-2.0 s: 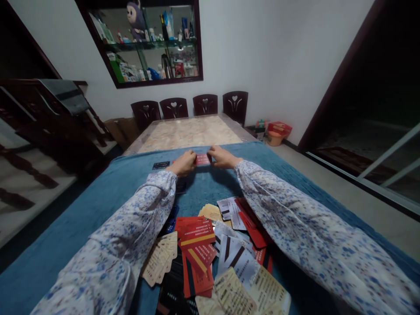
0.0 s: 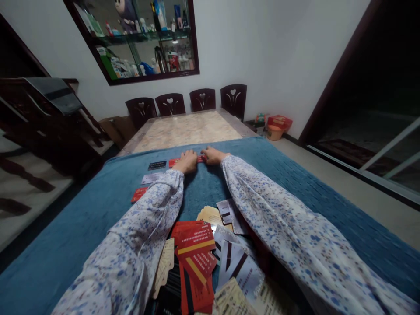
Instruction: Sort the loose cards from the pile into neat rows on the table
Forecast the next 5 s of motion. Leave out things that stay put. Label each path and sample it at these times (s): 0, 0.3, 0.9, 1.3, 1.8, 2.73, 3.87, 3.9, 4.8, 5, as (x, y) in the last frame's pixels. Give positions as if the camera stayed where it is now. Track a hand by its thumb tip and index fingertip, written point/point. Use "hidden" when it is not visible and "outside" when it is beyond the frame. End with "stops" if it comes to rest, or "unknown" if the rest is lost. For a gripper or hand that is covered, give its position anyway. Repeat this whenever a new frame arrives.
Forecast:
silver card stack: (224, 211) (224, 211) (224, 211) (224, 211) (224, 210) (213, 200) (210, 205) (210, 205) (207, 204) (207, 201)
left hand: (192, 166)/(197, 159) (197, 172)/(203, 163) (217, 191)/(216, 192) (222, 204)/(218, 205) (217, 202)/(216, 205) (206, 202)/(205, 200) (197, 212)/(199, 212) (197, 212)/(199, 212) (194, 203)/(197, 204) (191, 198)/(195, 204)
right hand: (207, 162)/(201, 154) (210, 164)/(204, 157) (219, 176)/(211, 171) (225, 185)/(218, 184) (223, 191)/(216, 191) (212, 203)/(212, 195) (215, 207)/(212, 201) (215, 207)/(212, 201) (217, 196)/(212, 198) (217, 193)/(209, 192)

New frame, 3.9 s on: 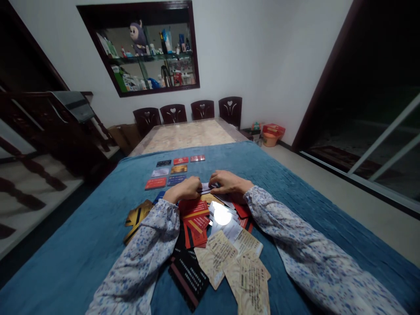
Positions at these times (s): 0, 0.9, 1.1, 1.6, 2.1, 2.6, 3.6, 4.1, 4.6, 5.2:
silver card stack: (207, 187) (204, 186) (204, 184) (204, 181) (205, 181) (204, 180) (202, 178) (194, 177) (178, 177) (156, 173)
left hand: (197, 196)/(198, 196) (194, 188)/(197, 190) (193, 185)/(196, 190) (195, 181)/(203, 179) (195, 183)/(202, 171) (195, 181)/(201, 175) (196, 184)/(201, 174) (189, 183)/(193, 176) (172, 183)/(178, 176) (156, 182)/(159, 177)
right hand: (211, 193)/(209, 189) (212, 184)/(209, 186) (212, 182)/(207, 182) (212, 179)/(208, 174) (212, 179)/(206, 173) (214, 182)/(207, 172) (213, 181)/(208, 171) (206, 181)/(203, 172) (191, 181)/(188, 171) (172, 179)/(172, 172)

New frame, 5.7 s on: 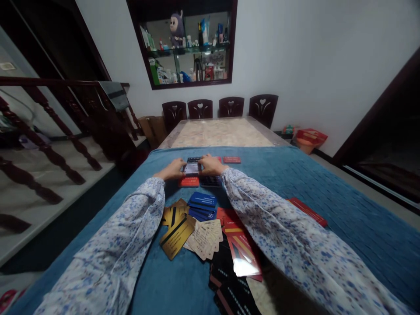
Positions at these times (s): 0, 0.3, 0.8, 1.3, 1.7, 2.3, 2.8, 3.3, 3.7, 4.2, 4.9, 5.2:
left hand: (183, 175)/(187, 170) (184, 174)/(187, 170) (184, 175)/(186, 172) (184, 175)/(185, 173) (183, 175)/(185, 173) (181, 172)/(184, 170) (189, 170)/(190, 172) (209, 179)/(210, 184) (221, 188)/(224, 190) (235, 200)/(239, 197) (234, 201)/(236, 203) (234, 203)/(237, 205)
right hand: (200, 174)/(200, 168) (200, 174)/(200, 169) (200, 174)/(199, 169) (200, 173)/(200, 169) (200, 173)/(199, 169) (204, 169)/(203, 165) (220, 166)/(217, 168) (246, 178)/(242, 181) (255, 187)/(250, 187) (256, 196)/(249, 190) (255, 201)/(250, 197) (256, 200)/(250, 198)

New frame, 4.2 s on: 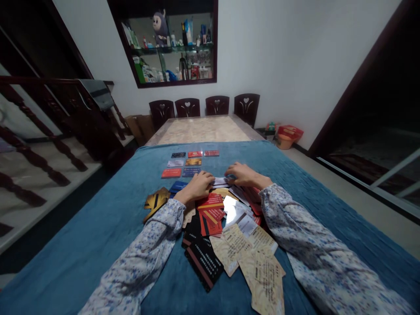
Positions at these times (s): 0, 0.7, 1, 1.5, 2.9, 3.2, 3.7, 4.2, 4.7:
silver card stack: (220, 181) (220, 181) (220, 182) (219, 181) (216, 175) stops
left hand: (211, 187)/(215, 184) (211, 188)/(212, 190) (210, 189)/(212, 191) (210, 188)/(214, 190) (206, 179)/(212, 171) (205, 181)/(211, 173) stops
right hand: (229, 183)/(224, 179) (228, 187)/(225, 184) (228, 186)/(225, 185) (227, 185)/(224, 184) (227, 175)/(221, 170) stops

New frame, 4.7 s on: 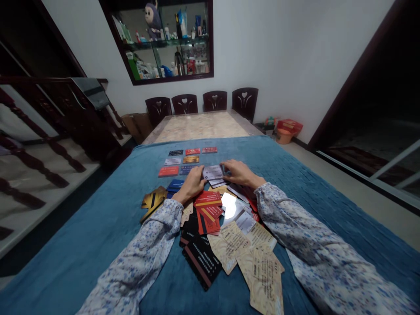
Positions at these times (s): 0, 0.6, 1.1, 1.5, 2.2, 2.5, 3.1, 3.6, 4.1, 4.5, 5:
silver card stack: (213, 172) (210, 173) (200, 172) (188, 169) (169, 161) (166, 159) (167, 159) (166, 159) (167, 159) (167, 159) (171, 160)
left hand: (204, 180)/(206, 169) (200, 180)/(203, 172) (191, 180)/(195, 173) (181, 177)/(185, 170) (168, 171)/(171, 166) (164, 169)/(168, 164) (164, 167)/(168, 164) (164, 168)/(167, 168) (165, 169)/(169, 167) (164, 168)/(168, 166) (162, 163)/(166, 163)
right hand: (224, 177)/(219, 168) (220, 179)/(216, 169) (211, 178)/(210, 171) (200, 176)/(199, 169) (185, 169)/(185, 164) (181, 167)/(181, 161) (180, 165)/(181, 161) (181, 165)/(182, 163) (180, 167)/(181, 163) (180, 166)/(182, 162) (182, 155)/(181, 157)

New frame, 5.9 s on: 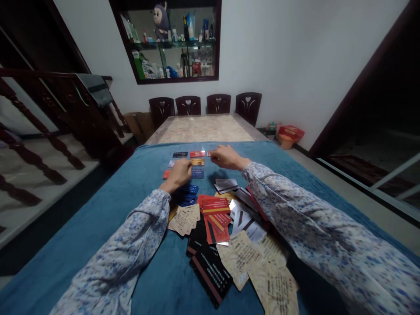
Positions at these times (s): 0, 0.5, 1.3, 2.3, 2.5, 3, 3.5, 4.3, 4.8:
silver card stack: (226, 184) (226, 184) (224, 184) (223, 182) (224, 182) (222, 180) (221, 178) stops
left hand: (190, 167)/(192, 170) (205, 174)/(207, 178) (219, 191)/(218, 189) (218, 187)/(216, 193) (217, 184)/(215, 189) (213, 177)/(214, 183) (212, 180)/(214, 180) (210, 185)/(214, 171) (211, 184)/(215, 177)
right hand: (214, 159)/(212, 162) (229, 168)/(227, 172) (234, 183)/(230, 182) (237, 183)/(229, 183) (236, 180)/(229, 181) (232, 176)/(228, 176) (231, 175)/(227, 172) (232, 182)/(225, 172) (231, 182)/(225, 172)

